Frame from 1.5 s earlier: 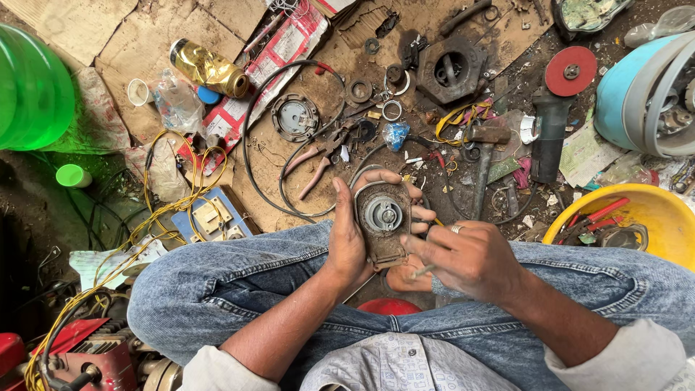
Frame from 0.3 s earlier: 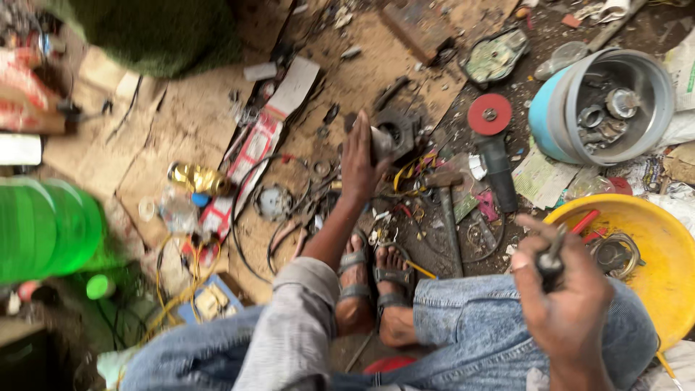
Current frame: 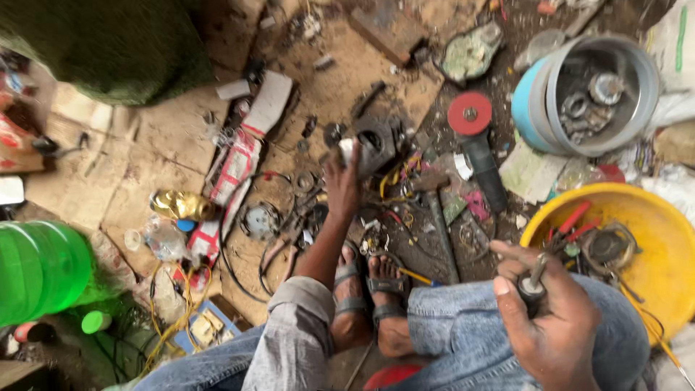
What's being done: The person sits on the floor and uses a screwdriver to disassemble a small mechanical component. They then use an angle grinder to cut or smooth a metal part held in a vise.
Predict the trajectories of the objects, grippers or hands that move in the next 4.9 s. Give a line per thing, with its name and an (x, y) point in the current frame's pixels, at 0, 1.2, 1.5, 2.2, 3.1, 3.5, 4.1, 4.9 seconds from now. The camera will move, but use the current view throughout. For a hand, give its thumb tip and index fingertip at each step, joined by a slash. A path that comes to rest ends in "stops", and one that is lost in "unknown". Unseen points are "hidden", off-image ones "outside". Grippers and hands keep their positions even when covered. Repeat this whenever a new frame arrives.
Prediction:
small metal housing with round coupler: (349, 152) (339, 351) (327, 356) (313, 378) (323, 386) (344, 352) (299, 244) (305, 237)
black-handled screwdriver: (532, 285) (418, 285) (414, 293) (441, 295) (422, 312) (401, 282) (356, 188) (358, 187)
left hand: (363, 178)/(355, 145) (303, 322)/(332, 287) (305, 332)/(330, 295) (305, 331)/(357, 315) (331, 349)/(351, 305) (340, 297)/(362, 289) (308, 229)/(309, 229) (313, 228)/(294, 217)
right hand: (499, 279)/(504, 245) (387, 335)/(379, 302) (374, 342)/(376, 320) (371, 345)/(370, 300) (363, 363)/(356, 328) (358, 340)/(354, 307) (344, 219)/(346, 204) (453, 153)/(449, 142)

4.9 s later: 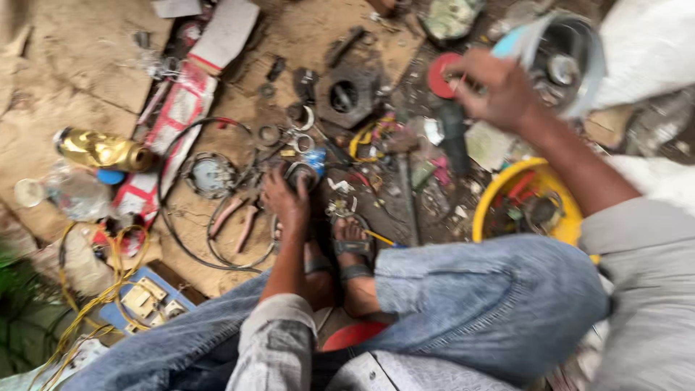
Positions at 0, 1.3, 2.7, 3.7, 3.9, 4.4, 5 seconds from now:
small metal housing with round coupler: (300, 179) (326, 174) (378, 77) (367, 75) (363, 72) (360, 78) (362, 81)
angle grinder with red disc: (451, 117) (454, 102) (555, 98) (430, 116) (416, 119) (410, 124) (411, 127)
left hand: (302, 176)/(281, 164) (311, 171)/(298, 152) (465, 197)/(466, 155) (353, 120)/(350, 85) (355, 118)/(351, 87) (359, 119)/(352, 92) (359, 121)/(347, 92)
right hand: (457, 87)/(455, 75) (446, 134)/(466, 118) (509, 140)/(501, 120) (422, 155)/(436, 118) (413, 156)/(426, 119) (411, 161)/(424, 122) (413, 165)/(425, 127)

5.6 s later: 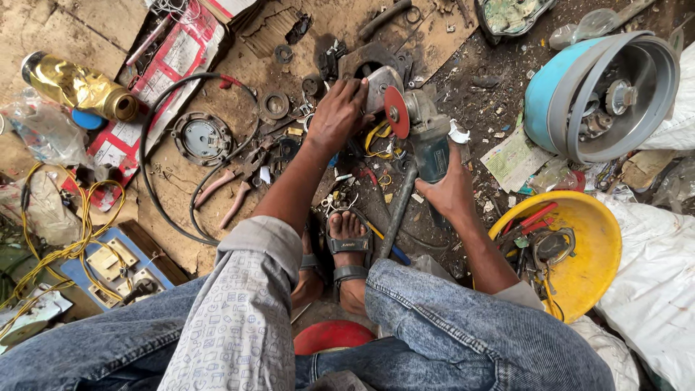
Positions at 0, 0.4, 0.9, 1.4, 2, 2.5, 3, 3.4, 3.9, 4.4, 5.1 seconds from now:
small metal housing with round coupler: (381, 88) (379, 87) (380, 90) (380, 89) (379, 89) (380, 87) (377, 87) (374, 86) (370, 86) stops
angle grinder with red disc: (428, 141) (425, 145) (424, 149) (423, 147) (424, 147) (424, 148) (429, 142) (433, 135) (436, 125) (437, 121) (433, 114)
right hand: (418, 180)/(446, 138) (415, 182)/(441, 143) (413, 182)/(440, 143) (413, 182)/(441, 141) (413, 182)/(443, 142) (413, 184)/(443, 143) (422, 180)/(449, 135) (426, 173)/(453, 128) (433, 168)/(457, 121) (437, 166)/(461, 117) (434, 160)/(457, 112)

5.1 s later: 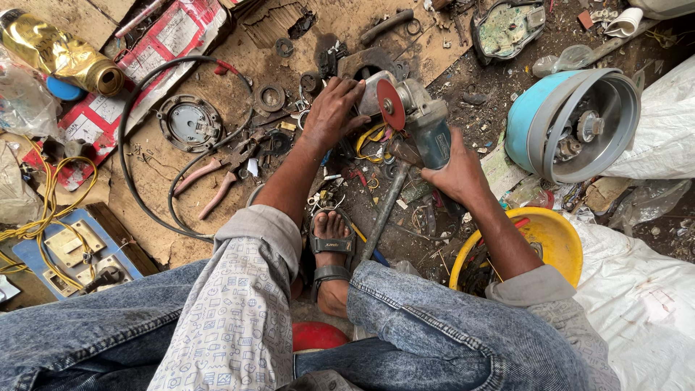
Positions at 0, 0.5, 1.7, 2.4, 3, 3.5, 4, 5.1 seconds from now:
angle grinder with red disc: (428, 128) (425, 116) (421, 103) (417, 92) (416, 88) (414, 85) (412, 83) (427, 132)
right hand: (425, 172)/(450, 128) (421, 162)/(447, 118) (420, 152)/(446, 103) (418, 144)/(443, 98) (417, 141)/(444, 94) (414, 137)/(445, 88) (413, 137)/(440, 88) (422, 173)/(448, 131)

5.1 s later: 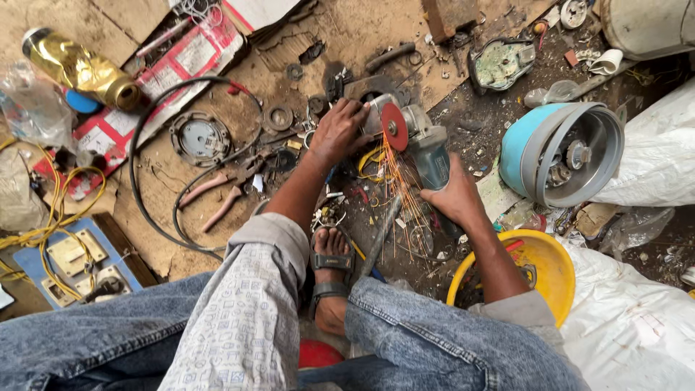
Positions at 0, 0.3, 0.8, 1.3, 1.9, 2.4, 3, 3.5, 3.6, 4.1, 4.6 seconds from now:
angle grinder with red disc: (428, 152) (425, 154) (454, 169) (445, 161) (429, 150) (428, 148) (427, 145) stops
left hand: (370, 137)/(366, 101) (367, 135)/(366, 101) (369, 132)/(365, 97) (366, 125)/(363, 118) (361, 123)/(359, 121) stops
right hand: (423, 191)/(448, 152) (424, 195)/(447, 154) (434, 204)/(455, 176) (427, 200)/(451, 165) (420, 191)/(445, 152) (419, 190)/(443, 151) (421, 188)/(446, 146) (419, 182)/(447, 136) stops

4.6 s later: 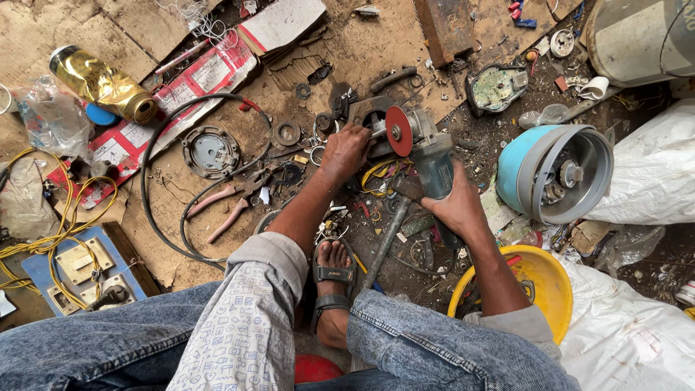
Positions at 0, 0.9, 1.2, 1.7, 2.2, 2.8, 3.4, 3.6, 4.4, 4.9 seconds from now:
small metal housing with round coupler: (378, 137) (370, 135) (378, 133) (380, 140) (373, 141) (371, 141) (370, 142) (371, 142) (388, 141) (413, 152)
angle grinder with red disc: (432, 161) (458, 184) (453, 190) (443, 174) (427, 165) (425, 163) (423, 161) (424, 162) (481, 211) (524, 213)
left hand: (372, 140)/(363, 139) (368, 158)/(352, 125) (353, 150)/(360, 126) (364, 142)/(361, 134) (357, 144)/(356, 139) (354, 142)/(354, 141) (357, 144)/(355, 142) (356, 143)/(355, 141) (359, 159)/(367, 128) (455, 288)/(491, 284)
right hand: (425, 201)/(450, 160) (439, 217)/(460, 187) (437, 221)/(457, 190) (429, 212)/(453, 176) (419, 205)/(442, 167) (417, 204)/(443, 166) (417, 203)/(443, 163) (416, 204)/(442, 165) (456, 241)/(471, 216) (497, 239)/(489, 222)

